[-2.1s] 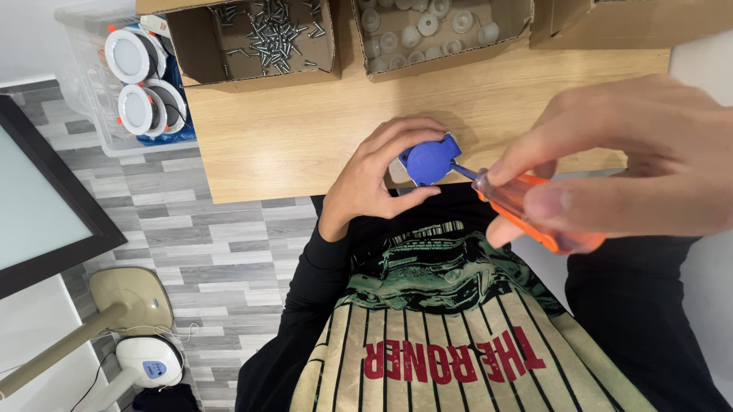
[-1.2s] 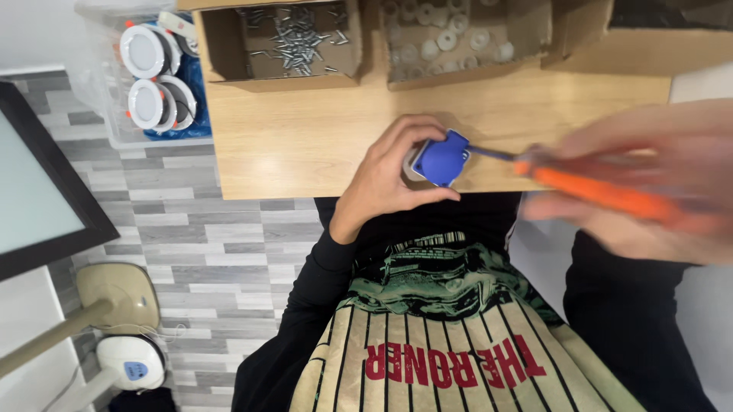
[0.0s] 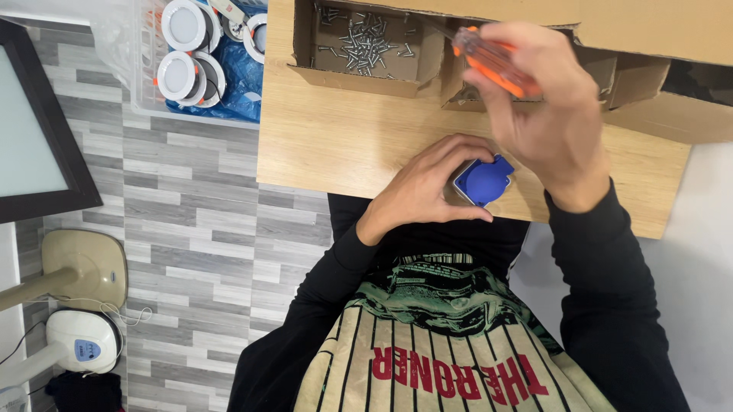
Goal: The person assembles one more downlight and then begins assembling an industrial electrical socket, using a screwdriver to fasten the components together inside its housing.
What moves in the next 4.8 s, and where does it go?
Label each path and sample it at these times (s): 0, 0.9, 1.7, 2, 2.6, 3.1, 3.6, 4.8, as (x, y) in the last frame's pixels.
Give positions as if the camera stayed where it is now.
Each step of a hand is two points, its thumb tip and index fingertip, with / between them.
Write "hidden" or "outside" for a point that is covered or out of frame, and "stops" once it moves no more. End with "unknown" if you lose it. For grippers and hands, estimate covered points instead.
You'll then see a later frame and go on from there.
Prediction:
orange-handled screwdriver: (481, 53) (608, 133) (577, 191) (575, 193) (593, 205) (646, 255) (632, 228) (613, 213)
small silver screw: hidden (437, 69) (431, 159) (429, 168) (442, 187) (479, 227) (486, 207) (511, 188)
left hand: (493, 226)/(492, 161) (480, 200)/(471, 134) (437, 165)/(436, 156) (435, 173)/(433, 165) (448, 191)/(450, 180) (478, 201)/(503, 154) (487, 209)/(493, 157) (483, 206)/(494, 151)
right hand: (470, 74)/(509, 65) (652, 148)/(723, 147) (632, 201)/(665, 195) (628, 203)/(661, 196) (666, 214)/(702, 198) outside/(699, 246) outside/(700, 204) (620, 231)/(610, 189)

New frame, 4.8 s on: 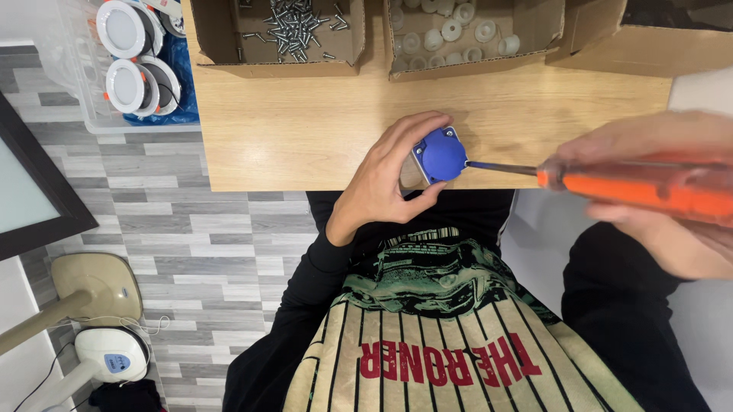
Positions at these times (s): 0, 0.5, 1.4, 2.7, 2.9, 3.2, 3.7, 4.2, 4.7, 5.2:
orange-handled screwdriver: (578, 179) (579, 176) (582, 180) (569, 186) (566, 185) (553, 205) (569, 189) (559, 209) (564, 201) (562, 229)
right hand: (588, 198)/(573, 151) (543, 180)/(631, 185) (556, 181)/(570, 163) (544, 200)/(603, 207) (625, 188)/(571, 133) (571, 194)/(545, 200) (530, 227)/(618, 160) (611, 226)/(538, 203) (509, 233)/(634, 210) (593, 285)/(523, 232)

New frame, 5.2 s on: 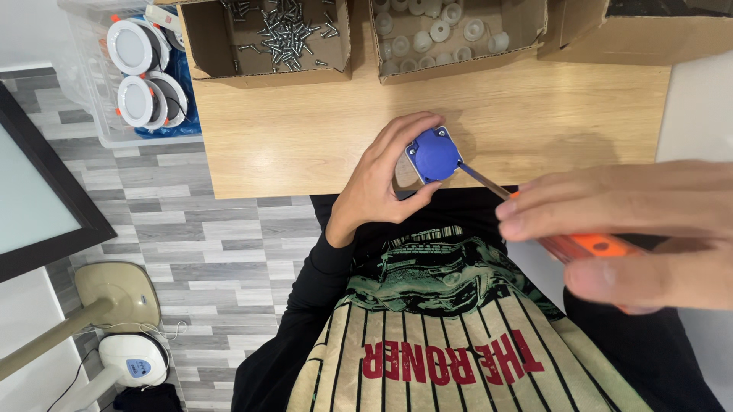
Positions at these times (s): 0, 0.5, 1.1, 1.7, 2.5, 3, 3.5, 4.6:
orange-handled screwdriver: (544, 227) (536, 200) (534, 213) (530, 194) (531, 192) (533, 218) (526, 198) (420, 43)
right hand: (577, 283)/(506, 231) (488, 217)/(567, 200) (558, 238)/(490, 196) (559, 212)/(530, 185) (471, 191)/(555, 192) (560, 246)/(478, 203) (558, 213)/(543, 210) (434, 71)/(493, 24)

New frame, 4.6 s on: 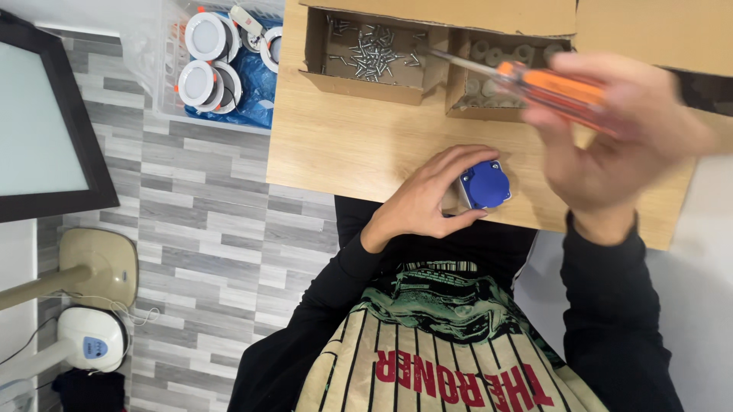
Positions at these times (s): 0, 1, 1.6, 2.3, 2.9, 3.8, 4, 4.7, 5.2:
orange-handled screwdriver: (529, 84) (507, 74) (615, 176) (587, 208) (579, 215) (642, 240) (640, 240) (635, 224) (618, 208)
small silver screw: hidden (416, 45) (436, 124) (436, 172) (433, 193) (477, 221) (478, 219) (494, 204) (506, 198)
left hand: (487, 215)/(497, 155) (488, 215)/(497, 155) (442, 173)/(439, 131) (435, 177)/(433, 169) (432, 197)/(432, 190) (470, 204)/(496, 182) (467, 206)/(495, 182) (475, 216)/(493, 170) (473, 216)/(496, 171)
right hand: (531, 108)/(597, 81) (515, 97)/(570, 79) (689, 210)/outside (666, 232)/(715, 216) (656, 229)/(690, 213) outside/(717, 233) outside/(708, 240) outside/(703, 204) (649, 226)/(631, 164)

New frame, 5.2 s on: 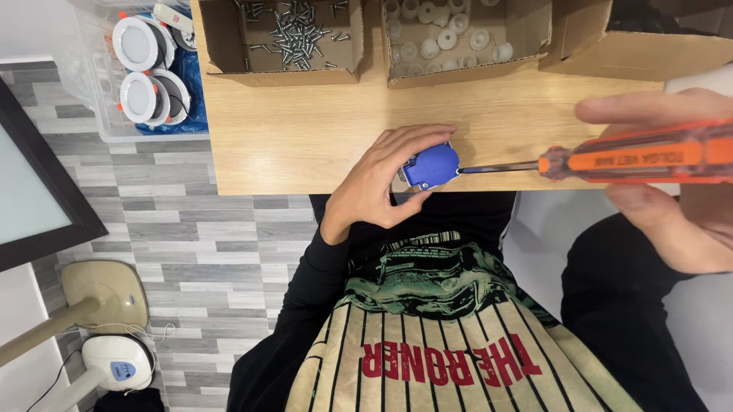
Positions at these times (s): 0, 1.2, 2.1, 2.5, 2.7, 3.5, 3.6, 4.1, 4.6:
orange-handled screwdriver: (578, 162) (569, 194) (564, 216) (556, 199) (552, 201) (546, 195) (545, 195) (546, 196) (537, 196)
right hand: (613, 178)/(587, 109) (558, 233)/(561, 177) (644, 234)/(552, 211) (529, 211)/(623, 201) (518, 217)/(563, 179) (532, 211)/(575, 192) (503, 209)/(624, 186) (577, 232)/(554, 199) (562, 205)/(571, 191)

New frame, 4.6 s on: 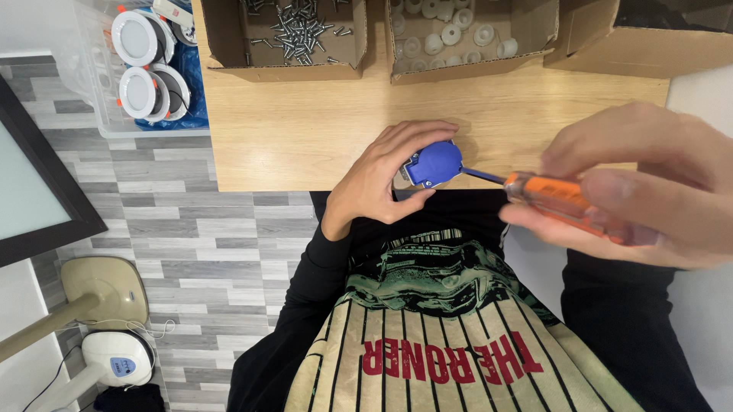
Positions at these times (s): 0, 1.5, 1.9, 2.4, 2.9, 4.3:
blue and white industrial socket: (434, 164) (434, 163) (435, 161) (434, 162) (432, 164) (399, 159)
orange-handled screwdriver: (543, 196) (538, 197) (538, 226) (534, 208) (594, 192) (507, 131)
left hand: (437, 190)/(453, 136) (437, 188)/(453, 134) (438, 188)/(455, 134) (437, 188)/(453, 135) (438, 191)/(450, 136) (373, 148)/(431, 141)
right hand: (568, 205)/(578, 192) (529, 226)/(552, 166) (577, 260)/(511, 227) (460, 219)/(558, 206) (625, 175)/(639, 207) (530, 126)/(554, 107)

